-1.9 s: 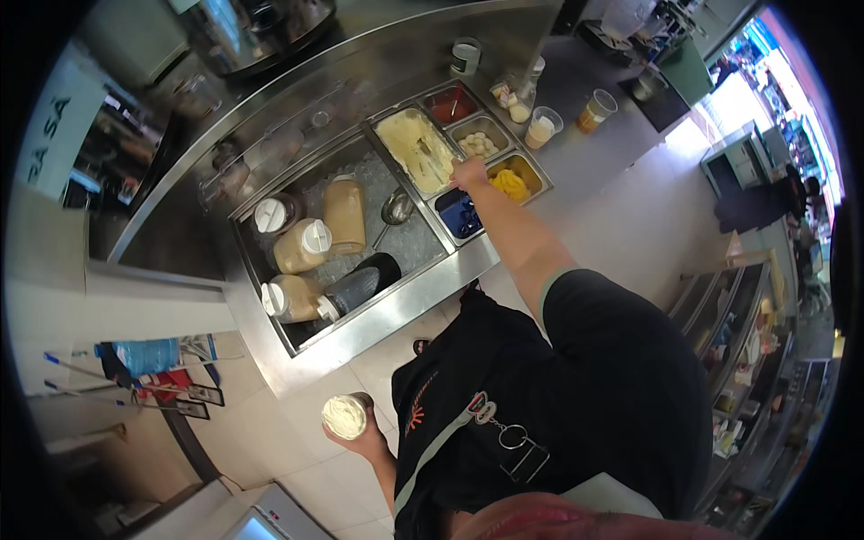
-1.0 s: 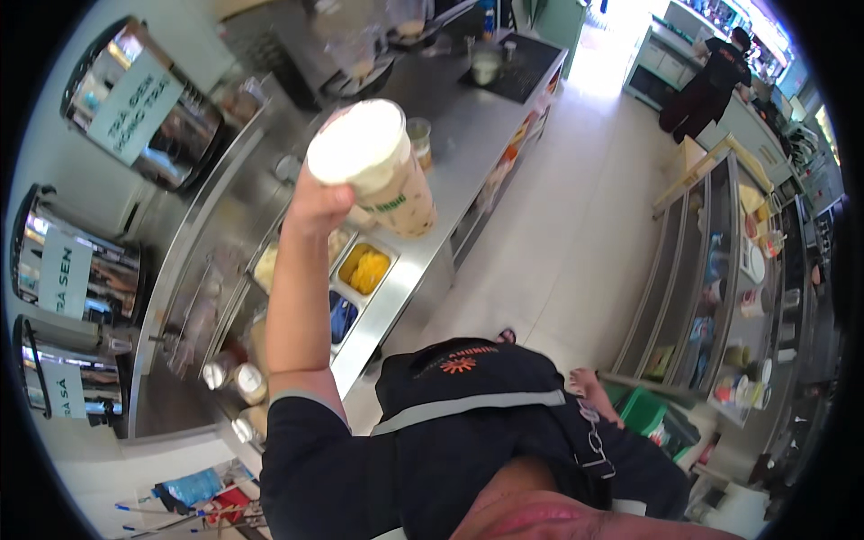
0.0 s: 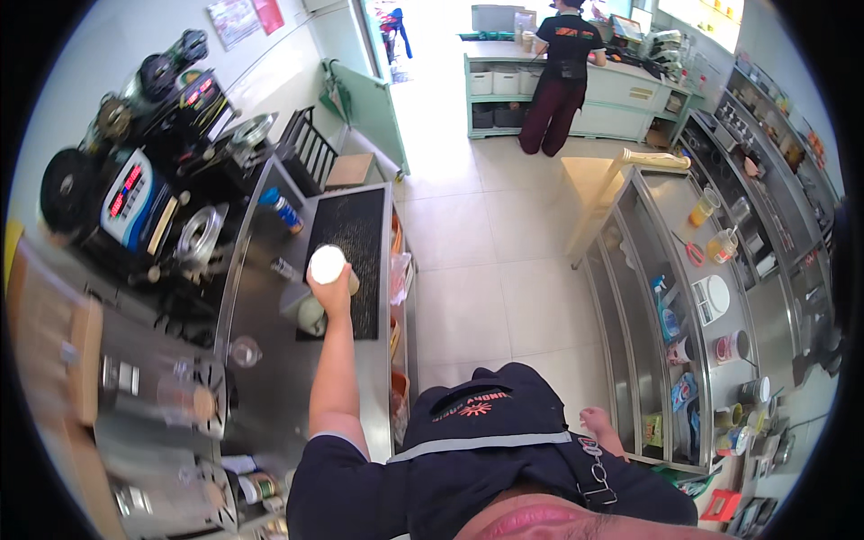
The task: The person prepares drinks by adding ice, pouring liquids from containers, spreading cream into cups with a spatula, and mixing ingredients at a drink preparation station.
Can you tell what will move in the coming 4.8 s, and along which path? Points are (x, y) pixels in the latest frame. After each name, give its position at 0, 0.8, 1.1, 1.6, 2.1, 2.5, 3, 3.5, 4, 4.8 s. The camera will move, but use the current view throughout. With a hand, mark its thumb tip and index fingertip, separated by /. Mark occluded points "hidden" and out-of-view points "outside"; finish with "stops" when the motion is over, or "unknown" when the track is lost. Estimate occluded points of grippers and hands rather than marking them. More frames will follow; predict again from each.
clear cup of orange liquid: (702, 209) (702, 209) (702, 209) (702, 209) (705, 209) (657, 154) (399, 166) (426, 510) outside (354, 522)
left hand: (348, 265)/(317, 261) (361, 315)/(345, 323) (387, 218)/(376, 213) (523, 58)/(532, 58) (416, 163)/(413, 156) (347, 219)/(343, 215) (410, 233)/(352, 222) (453, 478)/(424, 508) (453, 527)/outside outside
right hand: (582, 412)/(579, 413) (524, 239)/(526, 244) (527, 269)/(530, 272) (612, 178)/(612, 180) (704, 206)/(702, 210) (656, 168)/(655, 171) (432, 160)/(429, 155) (365, 453)/(350, 459) (320, 534)/outside outside

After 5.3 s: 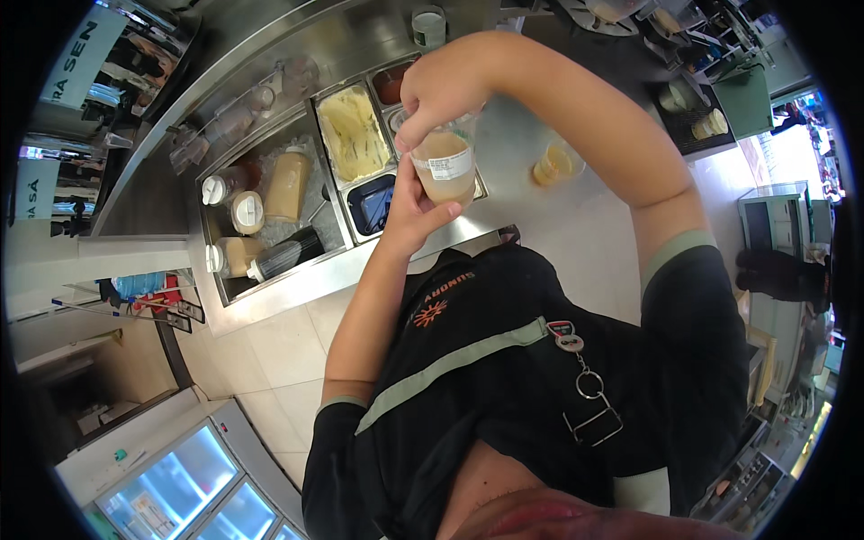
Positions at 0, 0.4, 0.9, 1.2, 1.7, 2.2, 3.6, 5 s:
clear milk tea cup with white label: (444, 162) (446, 145) (158, 19) hidden (246, 303) (224, 363) (255, 274) (257, 219)
metal ice scoop: hidden hidden hidden hidden (292, 179) (337, 189) (290, 194) (310, 164)
left hand: (460, 204)/(426, 137) (446, 189)/(440, 123) unknown
right hand: (409, 154)/(443, 123) (400, 130)/(436, 96) outside (643, 68)/(581, 29) (488, 194)/(471, 188) (333, 201)/(342, 208) (310, 210)/(310, 201) (301, 151)/(291, 147)

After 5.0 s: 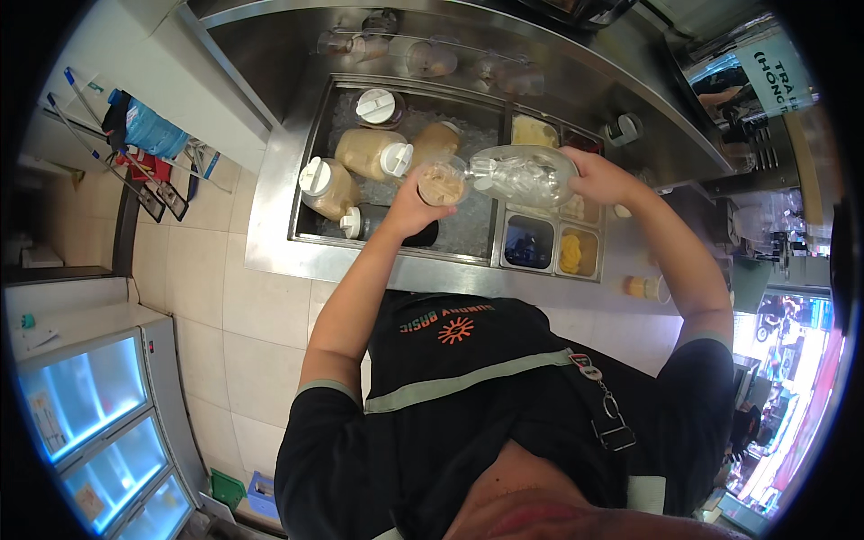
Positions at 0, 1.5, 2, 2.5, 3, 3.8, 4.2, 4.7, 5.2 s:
clear milk tea cup with white label: (440, 184) (394, 298) (441, 346) (436, 340) (423, 344) (419, 329) (426, 335) (426, 354) (414, 350)
metal ice scoop: (524, 175) (467, 189) stops
cream-coated metal ladle: hidden (548, 175) (542, 169) (560, 142) (530, 132) (522, 197) (534, 154) (523, 159) (521, 140)
left hand: (456, 211)/(442, 167) (429, 307)/(380, 270) (477, 349)/(415, 327) (477, 341)/(407, 314) (460, 347)/(395, 320) (458, 331)/(392, 304) (464, 337)/(402, 307) (465, 350)/(400, 334) (457, 345)/(388, 328)
right hand: (574, 181)/(554, 163) (553, 180)/(554, 190) (536, 180)/(536, 186) (567, 167)/(571, 171) (523, 138)/(521, 149) (535, 214)/(541, 214) (557, 179)/(563, 176) (543, 164)/(543, 162) (532, 146)/(537, 146)

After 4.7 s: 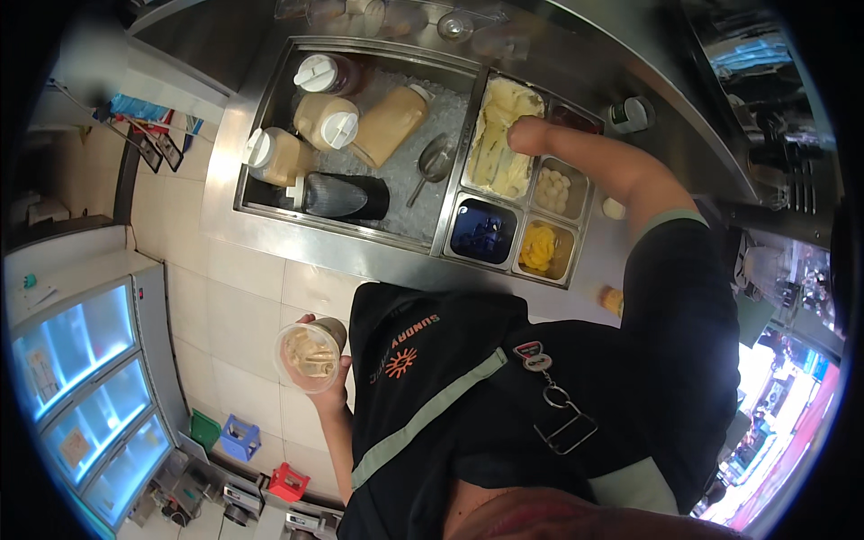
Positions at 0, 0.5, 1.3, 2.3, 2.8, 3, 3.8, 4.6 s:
cream-coated metal ladle: (499, 135) (498, 112) (494, 176) (487, 176) (488, 163) (482, 171) (485, 164) (495, 157)
left hand: (350, 356)/(295, 326) (337, 352)/(283, 319) (367, 352)/(310, 306) unknown
right hand: (523, 143)/(524, 141) (511, 121)/(518, 121) (496, 195)/(502, 201) (519, 176)/(517, 184) (519, 173)/(516, 177) (506, 175)/(506, 182) (514, 167)/(510, 175) (515, 154)/(513, 164)

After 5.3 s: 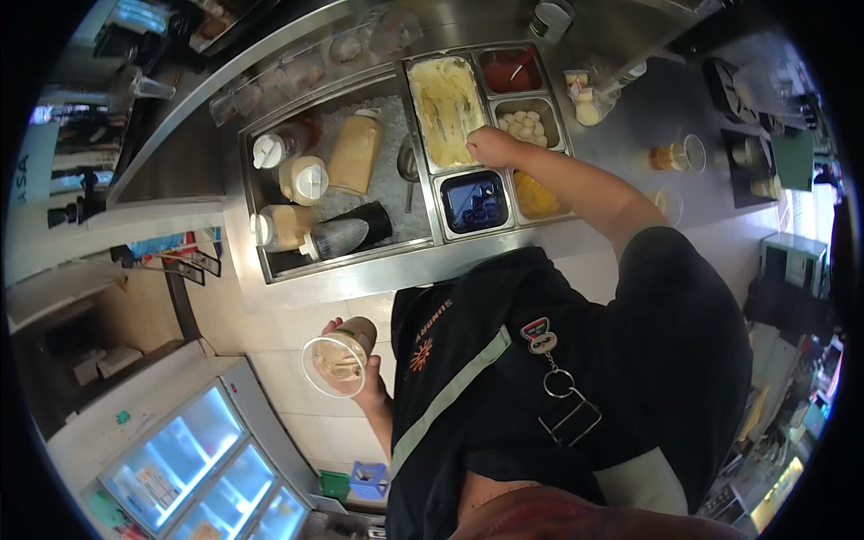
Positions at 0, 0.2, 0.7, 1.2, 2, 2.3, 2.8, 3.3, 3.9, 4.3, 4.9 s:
clear milk tea cup with white label: (339, 360) (339, 362) (339, 376) (352, 314) (422, 118) (417, 113) (421, 118) (398, 135) (383, 155) (372, 157) (369, 182)
cream-coated metal ladle: (456, 146) (451, 135) (448, 156) (449, 137) (397, 56) (388, 35) (378, 47) (354, 29) (343, 116) (307, 36) (278, 162)
left hand: (379, 357)/(325, 335) (377, 357)/(325, 334) (377, 371)/(322, 344) (386, 319)/(335, 294) (466, 151)/(417, 92) (467, 148)/(412, 88) (480, 164)/(419, 94) (469, 182)/(408, 107) (449, 206)/(387, 121) (452, 220)/(385, 123) (459, 252)/(379, 127)
right hand: (468, 145)/(477, 148) (467, 138)/(471, 143) (463, 136)/(469, 147) (520, 114)/(517, 120) (619, 267)/(598, 229) (641, 277)/(610, 240) (645, 300)/(605, 262) (639, 322)/(607, 276) (650, 367)/(612, 299) (673, 355)/(682, 326) (665, 358)/(682, 346)

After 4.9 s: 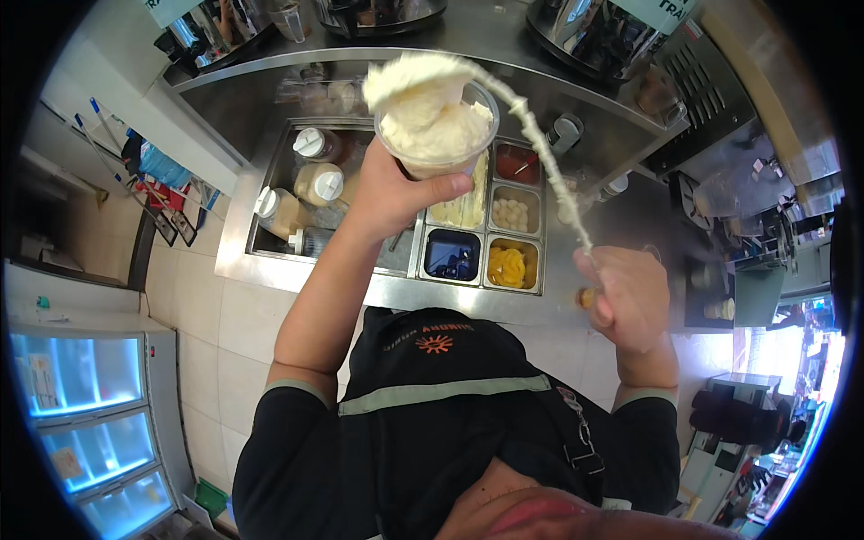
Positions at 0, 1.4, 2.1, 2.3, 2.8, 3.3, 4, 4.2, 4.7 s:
clear milk tea cup with white label: (436, 131) (402, 152) (372, 158) (360, 166) (333, 179) (296, 192) (289, 202) (288, 195) (292, 191)
cream-coated metal ladle: (423, 81) (411, 62) (370, 105) (357, 106) (296, 119) (277, 131) (251, 160) (278, 113) (263, 169)
left hand: (471, 183)/(450, 113) (429, 218)/(417, 123) (412, 204)/(372, 147) (406, 202)/(353, 151) (375, 208)/(322, 167) (343, 213)/(280, 187) (334, 217)/(273, 191) (334, 211)/(275, 191) (334, 194)/(265, 185)
right hand: (600, 287)/(609, 262) (628, 313)/(616, 267) (583, 268)/(554, 246) (583, 269)/(554, 249) (526, 252)/(500, 242) (494, 242)/(479, 222) (467, 241)/(453, 227) (474, 239)/(461, 217) (464, 258)/(453, 237)

